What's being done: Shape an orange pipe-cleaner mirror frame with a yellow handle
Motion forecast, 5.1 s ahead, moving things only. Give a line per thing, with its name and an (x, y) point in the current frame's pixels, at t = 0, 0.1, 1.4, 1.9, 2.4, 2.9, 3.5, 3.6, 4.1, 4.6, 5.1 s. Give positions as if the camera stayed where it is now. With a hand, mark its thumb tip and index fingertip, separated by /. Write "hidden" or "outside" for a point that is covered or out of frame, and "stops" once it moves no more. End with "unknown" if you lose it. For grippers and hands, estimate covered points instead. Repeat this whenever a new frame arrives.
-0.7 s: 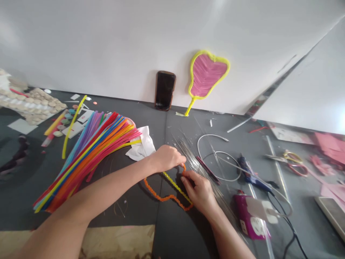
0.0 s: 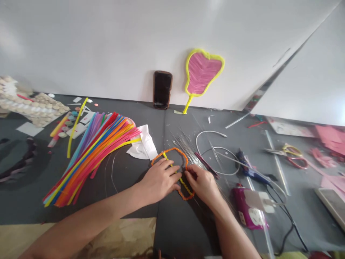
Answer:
orange pipe-cleaner frame with yellow spine: (174, 171) (174, 172) (173, 168) (172, 156) (174, 156) (170, 155) (171, 155) stops
left hand: (180, 187)/(182, 175) (179, 187)/(181, 177) (175, 225)/(182, 211) (181, 185)/(176, 180) (183, 182)/(178, 179) (179, 181)/(175, 176) (178, 180)/(174, 177) (179, 182)/(176, 177) (179, 183)/(173, 177) stops
right hand: (187, 172)/(185, 172) (188, 170)/(186, 171) (188, 170)/(182, 170) (196, 163)/(195, 155) (194, 162)/(194, 150) (192, 163)/(185, 161) (182, 171)/(179, 165) (183, 171)/(179, 163) (181, 170)/(180, 164) (196, 160)/(196, 150) (189, 162)/(188, 154)

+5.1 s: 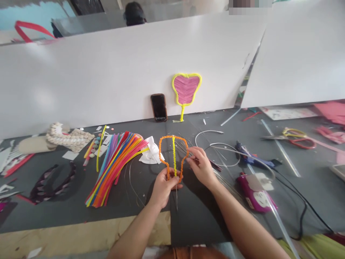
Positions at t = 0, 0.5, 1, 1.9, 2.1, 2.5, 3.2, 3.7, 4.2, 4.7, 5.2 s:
orange pipe-cleaner frame with yellow spine: (174, 155) (167, 167) (164, 166) (165, 165) (173, 171) (175, 174) (176, 173) (176, 171) (177, 176) (172, 177) (173, 177)
left hand: (182, 175)/(177, 172) (177, 174)/(176, 169) (174, 173)/(173, 170) (170, 167)/(168, 163) (157, 163)/(151, 154) (181, 163)/(183, 166) (178, 168)/(185, 161) (177, 170)/(187, 162) (184, 163)/(186, 165) (179, 166)/(178, 172) (181, 164)/(179, 168)
right hand: (188, 158)/(186, 152) (181, 164)/(173, 164) (178, 166)/(170, 165) (174, 170)/(176, 171) (181, 175)/(179, 174) (184, 177)/(179, 175) (185, 175)/(186, 175) (188, 173)/(187, 174) (190, 174)/(188, 174) (185, 175)/(183, 178) (186, 175)/(185, 177)

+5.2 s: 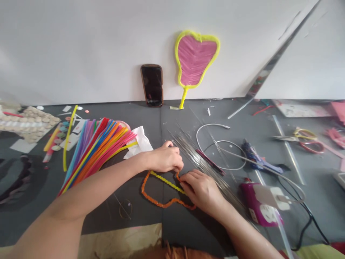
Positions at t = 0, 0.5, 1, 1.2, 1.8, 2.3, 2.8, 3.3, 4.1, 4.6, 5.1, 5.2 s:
orange pipe-cleaner frame with yellow spine: (167, 183) (173, 175) (174, 175) (174, 175) (175, 176) (175, 176) (175, 179) (179, 169) (162, 138) (165, 136) (170, 141) (168, 142)
left hand: (178, 167)/(175, 173) (180, 191)/(182, 180) (179, 192)/(181, 179) (179, 192)/(181, 179) (179, 191)/(181, 179) (179, 192)/(181, 179) (175, 199)/(178, 191) (172, 220)/(171, 213) (174, 208)/(174, 198) (163, 194)/(163, 177) (168, 198)/(164, 182) (168, 199)/(163, 182)
right hand: (183, 181)/(181, 183) (185, 179)/(183, 167) (189, 179)/(184, 171) (190, 178)/(184, 171) (190, 179)/(187, 173) (193, 177)/(189, 174) (202, 169)/(198, 166) (188, 184)/(192, 189) (184, 179)/(168, 169) (183, 184)/(168, 168) (205, 157)/(189, 146) (202, 158)/(190, 150)

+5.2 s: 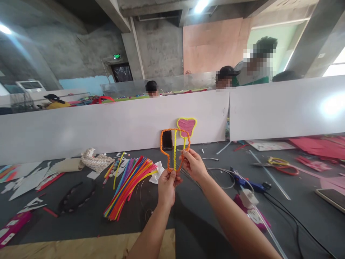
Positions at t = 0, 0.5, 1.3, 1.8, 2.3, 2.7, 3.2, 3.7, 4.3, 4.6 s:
orange pipe-cleaner frame with yellow spine: (175, 149) (175, 149) (185, 153) (180, 133) (181, 129) (203, 107) (232, 84) (222, 107) (177, 130) (176, 145)
left hand: (176, 170)/(175, 171) (175, 169)/(174, 171) (182, 173)/(181, 174) (183, 151)/(182, 152) (189, 153)/(189, 152) (184, 186)/(184, 184) (181, 197)/(185, 197) (145, 185)/(144, 174) (152, 174)/(150, 166) (180, 174)/(183, 175)
right hand: (183, 150)/(182, 152) (184, 152)/(183, 155) (190, 134)/(188, 133) (190, 157)/(188, 157) (188, 162)/(186, 163) (202, 141)/(201, 142) (215, 129)/(214, 129) (206, 143)/(205, 142) (182, 165)/(181, 166) (178, 179)/(178, 185)

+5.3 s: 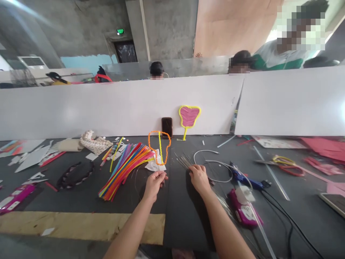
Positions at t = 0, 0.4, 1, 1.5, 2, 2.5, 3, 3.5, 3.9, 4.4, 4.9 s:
orange pipe-cleaner frame with yellow spine: (160, 147) (160, 148) (164, 146) (168, 143) (169, 152) (174, 153) (169, 152) (166, 154) (175, 158) (169, 168) (169, 167)
left hand: (166, 172)/(166, 175) (167, 175)/(168, 177) (172, 173)/(172, 174) (174, 177)/(174, 179) (176, 186)/(175, 189) (178, 194)/(178, 194) (169, 175)/(171, 175) (171, 170)/(169, 172) (178, 176)/(175, 177) (162, 165)/(163, 164) (165, 168)/(162, 168)
right hand: (192, 171)/(187, 169) (183, 175)/(179, 172) (170, 188)/(169, 189) (172, 187)/(172, 190) (177, 182)/(174, 179) (172, 181)/(173, 184) (169, 176)/(170, 179) (176, 168)/(175, 170) (183, 164)/(181, 165) (176, 170)/(176, 172) (176, 170)/(176, 172)

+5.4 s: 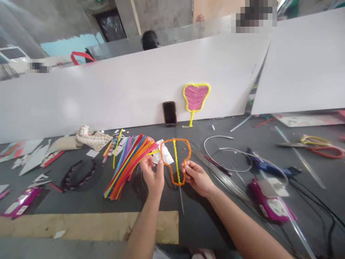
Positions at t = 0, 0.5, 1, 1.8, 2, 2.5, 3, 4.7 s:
orange pipe-cleaner frame with yellow spine: (176, 160) (178, 166) stops
pink pipe-cleaner mirror with yellow rim and handle: (196, 98) (196, 98) (196, 98) (196, 98) (196, 98) (196, 98) (214, 110) (189, 96)
left hand: (163, 160)/(156, 156) (177, 174)/(185, 170) (179, 178)/(185, 177) (180, 179)/(185, 177) (181, 178)/(186, 177) (179, 167)/(180, 165) (158, 205)/(161, 195) (160, 203)/(166, 200)
right hand: (185, 166)/(184, 167) (196, 164)/(190, 162) (189, 169)/(183, 171) (195, 173)/(189, 176) (193, 171)/(186, 172) (202, 131)/(197, 125) (218, 102)/(222, 96) (194, 86)/(190, 81)

